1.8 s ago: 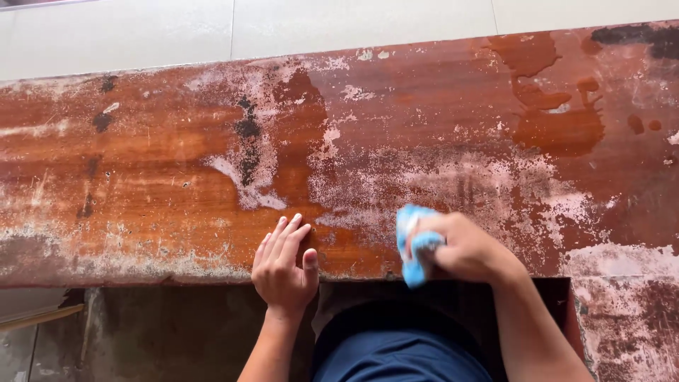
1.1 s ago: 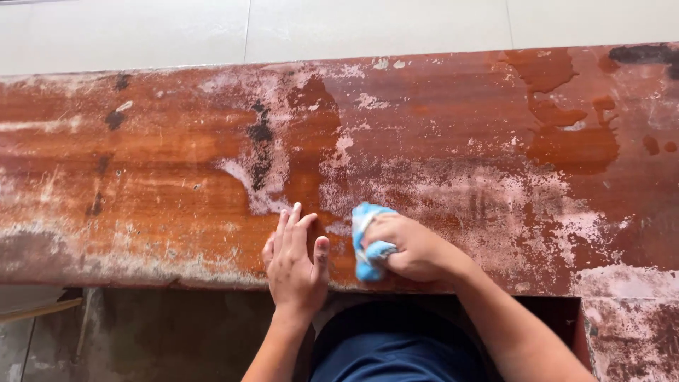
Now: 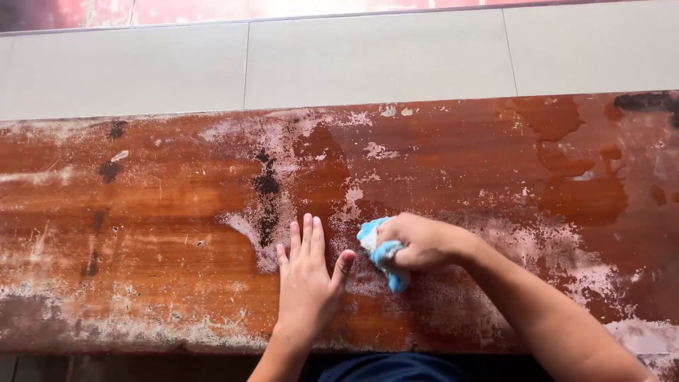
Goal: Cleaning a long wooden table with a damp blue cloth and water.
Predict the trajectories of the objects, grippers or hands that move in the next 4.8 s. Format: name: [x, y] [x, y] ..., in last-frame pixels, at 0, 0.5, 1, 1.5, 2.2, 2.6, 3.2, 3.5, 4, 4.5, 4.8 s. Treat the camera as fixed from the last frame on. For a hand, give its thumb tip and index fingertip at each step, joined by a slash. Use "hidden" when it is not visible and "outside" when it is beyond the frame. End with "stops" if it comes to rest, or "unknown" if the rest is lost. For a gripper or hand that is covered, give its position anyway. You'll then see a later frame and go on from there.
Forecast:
blue and white cloth: [382, 251] [365, 198] [364, 168] [343, 134] [363, 137] [402, 151] [421, 163] [418, 189] [437, 224] [423, 241] [423, 294]
left hand: [353, 254]/[313, 220] [339, 171]/[311, 159] [325, 168]/[316, 156] [326, 169]/[312, 150] [326, 170]/[315, 152] [333, 173]/[316, 151] [333, 174]/[318, 151] [337, 177]/[320, 153] [372, 221]/[351, 227] [383, 249]/[359, 252] [383, 269]/[360, 269]
right hand: [391, 259]/[385, 266] [380, 214]/[371, 217] [374, 181]/[368, 182] [347, 140]/[353, 147] [373, 145]/[371, 149] [413, 151]/[407, 157] [434, 160]/[431, 171] [437, 193]/[432, 200] [440, 228]/[440, 237] [416, 257]/[425, 268] [423, 310]/[427, 314]

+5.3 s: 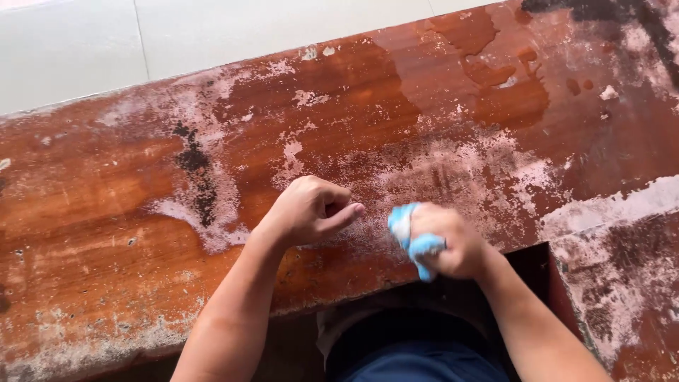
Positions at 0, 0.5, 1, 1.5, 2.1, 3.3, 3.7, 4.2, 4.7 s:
blue and white cloth: [413, 239] [418, 253] [463, 250] [512, 261] [544, 231] [494, 253] [501, 248] [499, 245] [495, 245]
left hand: [357, 209]/[328, 216] [361, 211]/[334, 216] [377, 217]/[350, 221] [475, 280]/[464, 241] [490, 258]/[460, 228] [483, 249]/[450, 222] [466, 257]/[472, 245] [445, 263]/[454, 254] [441, 270]/[448, 270]
right hand: [407, 252]/[415, 257] [419, 275]/[429, 274] [473, 265]/[457, 251] [507, 290]/[510, 252] [547, 248]/[537, 224] [496, 262]/[490, 245] [498, 261]/[497, 241] [493, 260]/[494, 240] [490, 258]/[491, 238]

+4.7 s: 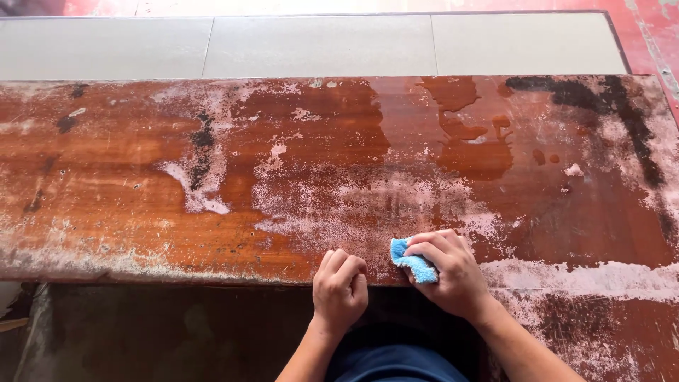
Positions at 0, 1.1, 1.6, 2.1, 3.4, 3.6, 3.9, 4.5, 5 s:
blue and white cloth: [413, 261] [410, 261] [410, 260] [400, 254] [410, 201] [418, 157] [429, 169] [412, 155] [397, 159]
left hand: [356, 270]/[361, 271] [360, 272]/[361, 274] [360, 271]/[361, 273] [361, 262]/[364, 264] [382, 246]/[362, 181] [380, 225]/[357, 162] [378, 210]/[361, 148] [374, 195]/[360, 140] [378, 197]/[355, 130]
right hand: [407, 273]/[409, 253] [406, 273]/[407, 254] [405, 271]/[406, 254] [404, 269]/[403, 246] [413, 216]/[396, 194] [409, 178]/[399, 161] [440, 178]/[408, 167] [425, 177]/[394, 148] [403, 170]/[388, 167]

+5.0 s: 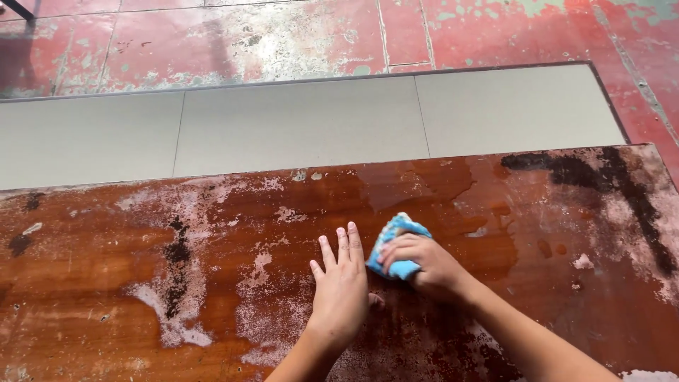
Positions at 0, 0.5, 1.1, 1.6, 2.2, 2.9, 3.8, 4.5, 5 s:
blue and white cloth: [397, 247] [408, 215] [371, 202] [357, 198] [420, 242] [371, 358] [53, 379] [321, 328] [226, 281]
left hand: [380, 302]/[348, 225] [381, 303]/[350, 228] [377, 302]/[350, 229] [378, 299]/[357, 230] outside/[363, 342] outside outside outside outside/[180, 356]
right hand: [404, 260]/[387, 257] [401, 227]/[394, 230] [379, 214]/[370, 214] [363, 208]/[359, 212] [404, 277]/[393, 260] outside/[347, 345] outside [305, 356]/[307, 314] [218, 304]/[209, 268]

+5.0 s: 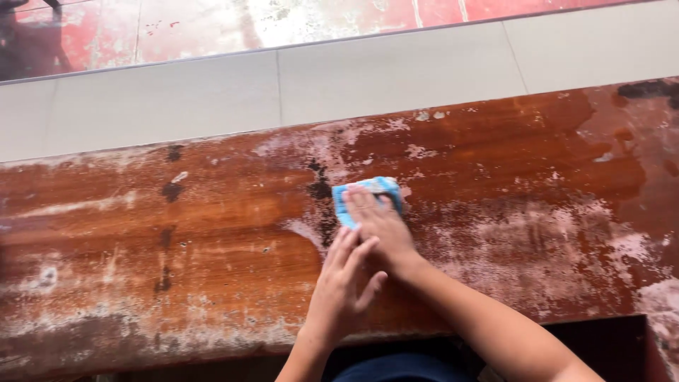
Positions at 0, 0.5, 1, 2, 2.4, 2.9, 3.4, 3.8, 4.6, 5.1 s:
blue and white cloth: [366, 202] [354, 186] [517, 159] [276, 172] [421, 143] [360, 183] [324, 148] [322, 154] [305, 172] [317, 159]
left hand: [384, 276]/[378, 241] [390, 238]/[377, 200] [481, 235]/[501, 193] [323, 225]/[295, 190] [370, 211]/[365, 189] [313, 136]/[319, 147] [232, 201]/[223, 187] [254, 203]/[231, 171] [242, 186]/[232, 159] [239, 184]/[233, 159]
right hand: [358, 223]/[351, 190] [342, 217]/[338, 181] [490, 171]/[498, 142] [276, 203]/[258, 169] [399, 167]/[397, 138] [350, 201]/[338, 183] [300, 169]/[301, 141] [320, 169]/[299, 147] [322, 183]/[278, 166] [326, 178]/[288, 159]

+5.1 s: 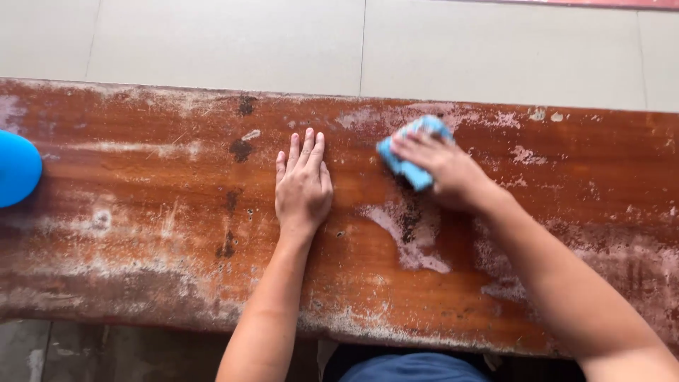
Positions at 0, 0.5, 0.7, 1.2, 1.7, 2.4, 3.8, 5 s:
blue and white cloth: [415, 151] [397, 151] [373, 210] [400, 245] [357, 247] [353, 280] [356, 239] [458, 242]
left hand: [321, 164]/[316, 134] [320, 166]/[319, 135] [320, 165]/[319, 135] [320, 167]/[319, 135] [304, 159]/[311, 134] [305, 158]/[310, 136] [310, 173]/[316, 158] [323, 180]/[321, 156]
right hand: [416, 172]/[384, 146] [416, 176]/[369, 147] [403, 231]/[349, 208] [425, 264]/[372, 241] [380, 272]/[330, 252] [363, 313]/[324, 283] [360, 276]/[330, 242] [435, 252]/[438, 225]

